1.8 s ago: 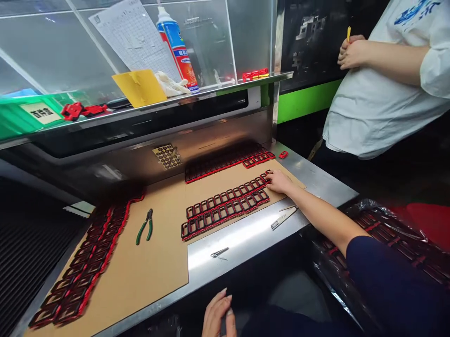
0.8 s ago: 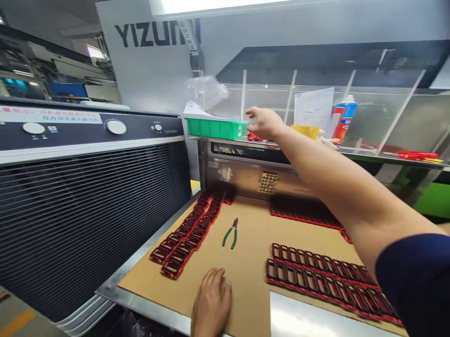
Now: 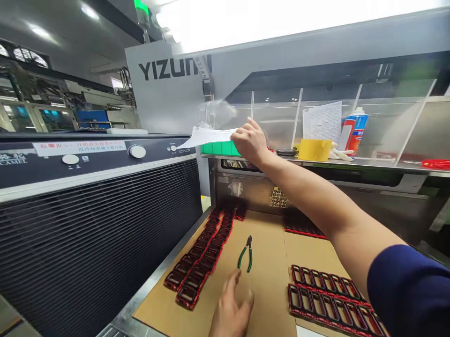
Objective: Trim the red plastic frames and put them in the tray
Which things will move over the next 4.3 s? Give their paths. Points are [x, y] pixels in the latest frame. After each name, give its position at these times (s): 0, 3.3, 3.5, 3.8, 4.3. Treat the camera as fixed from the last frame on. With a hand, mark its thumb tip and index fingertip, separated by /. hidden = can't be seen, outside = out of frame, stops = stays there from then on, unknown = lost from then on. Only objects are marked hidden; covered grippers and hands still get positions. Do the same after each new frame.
white printed paper form: [207, 137] [255, 264] [246, 261] [250, 251] outside
red pen with black tip: hidden [224, 127] [245, 148] [378, 298] outside
left hand: [245, 290]/[239, 270] [230, 255]/[233, 245] [230, 253]/[233, 246] [226, 248]/[231, 243] outside
right hand: [236, 137]/[232, 143] [226, 131]/[227, 128] [248, 151]/[251, 145] [374, 280]/[379, 285] outside

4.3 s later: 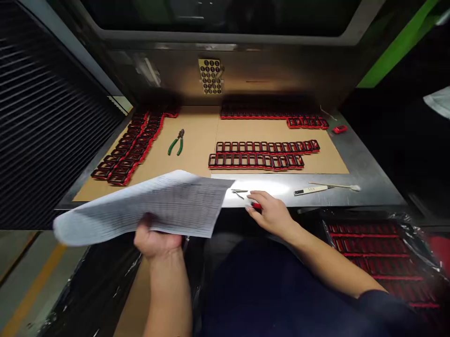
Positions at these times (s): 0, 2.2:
white printed paper form: [151, 206] [217, 218]
red pen with black tip: [256, 205] [218, 203]
left hand: [152, 212]/[154, 204] [173, 216]/[177, 220]
right hand: [248, 207]/[244, 199] [200, 214]/[196, 201]

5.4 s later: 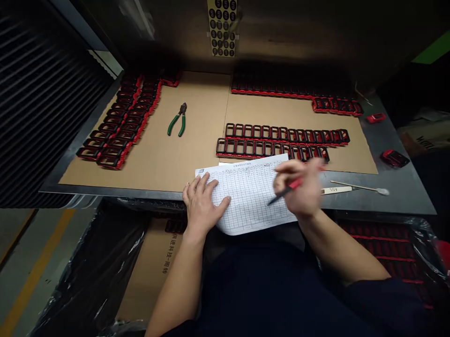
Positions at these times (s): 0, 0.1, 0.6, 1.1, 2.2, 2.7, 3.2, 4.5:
red pen with black tip: hidden [274, 176] [276, 184] stops

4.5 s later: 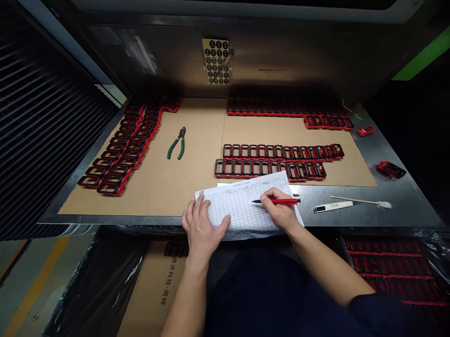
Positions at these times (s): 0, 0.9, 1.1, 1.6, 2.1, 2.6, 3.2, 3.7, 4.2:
red pen with black tip: [277, 201] [275, 216] [276, 217] [278, 203] [273, 204] [275, 204] [274, 204] [273, 204] [280, 197]
right hand: [262, 196]/[263, 203] [259, 213]/[254, 214] [259, 208]/[258, 210] [260, 198]/[260, 202] [258, 200]/[258, 205] [258, 201]/[259, 204] [258, 201]/[259, 204] [258, 200]/[259, 205] [263, 193]/[264, 197]

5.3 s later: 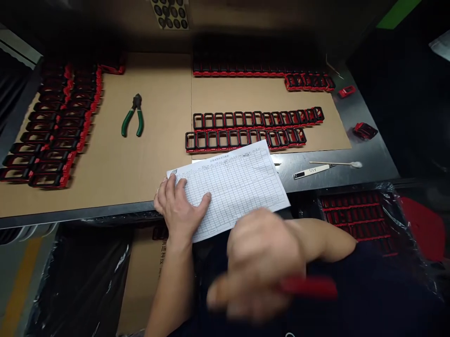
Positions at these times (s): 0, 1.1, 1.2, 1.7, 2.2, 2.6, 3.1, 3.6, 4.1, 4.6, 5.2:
red pen with black tip: [292, 286] [250, 174] [251, 170] [254, 165] [251, 186] [254, 178] [252, 180] [254, 182] [260, 175] [253, 180] [250, 180]
right hand: [221, 299]/[215, 290] [228, 172]/[233, 173] [232, 171]/[236, 172] [239, 168]/[241, 171] [234, 181]/[234, 183] [236, 177]/[238, 179] [235, 178]/[236, 182] [237, 181]/[238, 183] [242, 172]/[244, 177] [238, 178]/[239, 181] [234, 178]/[235, 181]

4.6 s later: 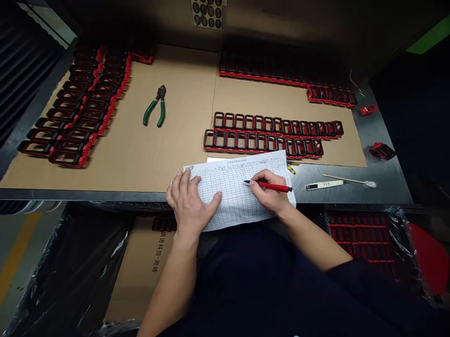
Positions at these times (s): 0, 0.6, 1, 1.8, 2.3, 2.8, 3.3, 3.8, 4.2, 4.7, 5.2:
red pen with black tip: [268, 185] [264, 184] [264, 185] [264, 185] [264, 185] [264, 185] [263, 186] [271, 180] [292, 177] [298, 189] [299, 195]
right hand: [252, 181]/[253, 184] [248, 181]/[248, 184] [248, 181]/[248, 184] [249, 181]/[249, 184] [248, 181]/[248, 184] [248, 181]/[248, 184] [248, 181]/[248, 185] [253, 175]/[253, 178] [279, 172]/[273, 166] [286, 183]/[278, 185] [281, 192]/[278, 193]

